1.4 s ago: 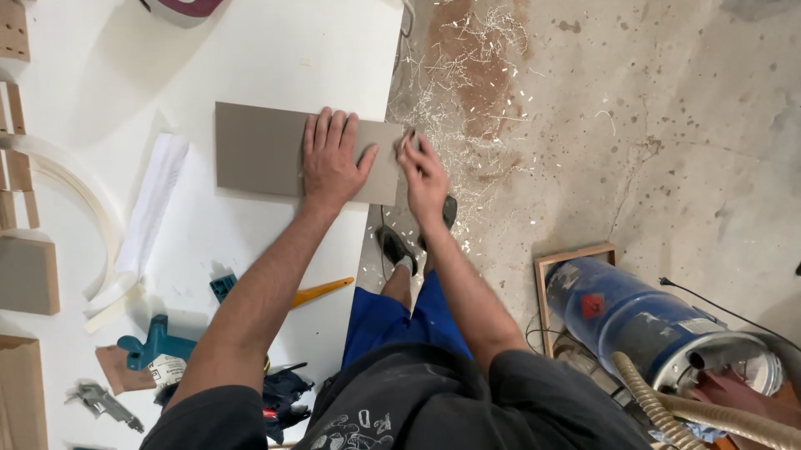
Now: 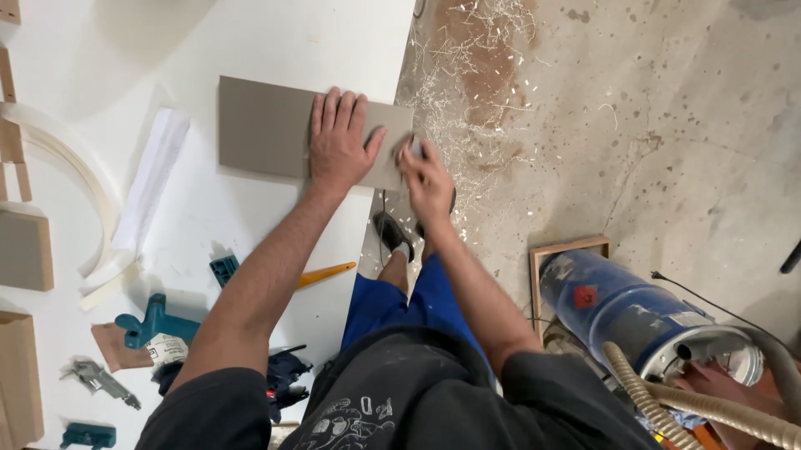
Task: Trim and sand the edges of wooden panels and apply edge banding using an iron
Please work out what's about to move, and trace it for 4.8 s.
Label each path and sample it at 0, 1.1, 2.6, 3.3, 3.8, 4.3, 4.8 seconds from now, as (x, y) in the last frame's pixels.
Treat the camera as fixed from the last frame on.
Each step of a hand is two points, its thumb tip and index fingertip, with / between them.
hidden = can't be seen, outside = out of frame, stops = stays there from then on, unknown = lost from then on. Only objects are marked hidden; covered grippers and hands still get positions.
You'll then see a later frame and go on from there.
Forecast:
grey-brown rectangular wooden panel: (314, 132) (315, 138) (316, 142) stops
folded piece of sandpaper: (412, 149) (415, 107) (482, 215) (489, 238) (466, 221) (405, 190) (411, 164)
left hand: (387, 129)/(364, 100) (372, 123)/(363, 99) (457, 200)/(438, 141) (430, 206)/(413, 154) (390, 202)/(388, 185) (371, 134)/(360, 109) (371, 135)/(359, 108)
right hand: (402, 167)/(405, 156) (407, 136)/(409, 121) (474, 230)/(480, 218) (484, 255)/(493, 243) (457, 237)/(464, 227) (406, 197)/(402, 191) (409, 189)/(409, 186)

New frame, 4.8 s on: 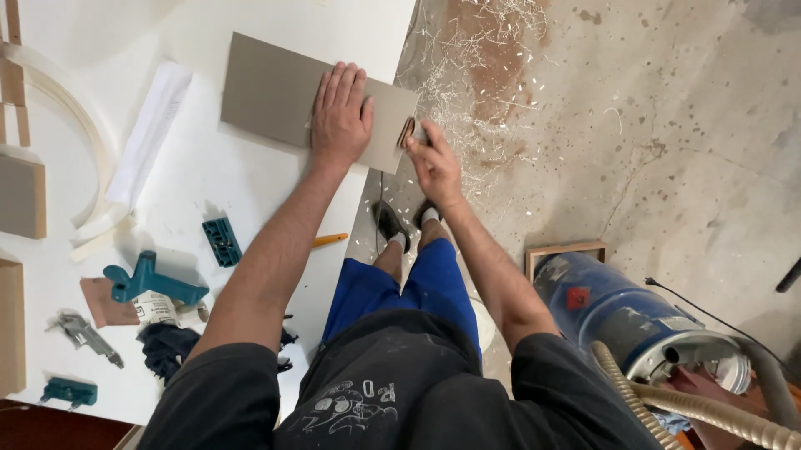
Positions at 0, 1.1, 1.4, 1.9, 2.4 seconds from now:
folded piece of sandpaper: (411, 132) (400, 162) (400, 154) (358, 223) (337, 216)
right hand: (407, 156)/(406, 153) (399, 166)/(399, 164) (400, 153)/(399, 154) (361, 233)/(351, 226) (392, 185)/(375, 167)

